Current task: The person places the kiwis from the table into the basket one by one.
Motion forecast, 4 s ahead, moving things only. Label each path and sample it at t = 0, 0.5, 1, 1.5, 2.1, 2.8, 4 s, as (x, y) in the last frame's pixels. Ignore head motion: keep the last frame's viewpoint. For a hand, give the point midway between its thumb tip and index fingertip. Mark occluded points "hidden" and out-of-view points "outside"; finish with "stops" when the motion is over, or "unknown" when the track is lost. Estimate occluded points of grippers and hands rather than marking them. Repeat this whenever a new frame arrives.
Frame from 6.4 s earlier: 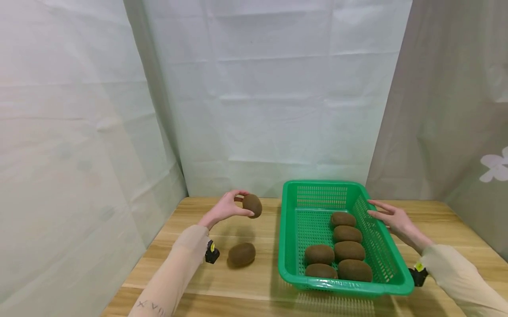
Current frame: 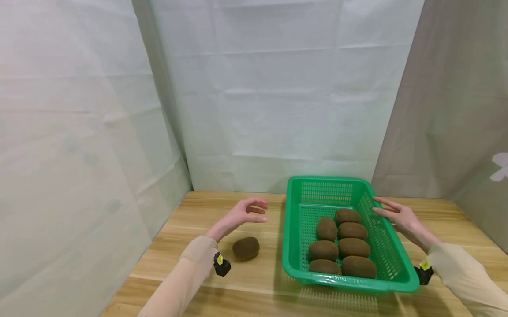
brown kiwi: (246, 247) (246, 247) (246, 247) (246, 246) (247, 237) (254, 217) (295, 191)

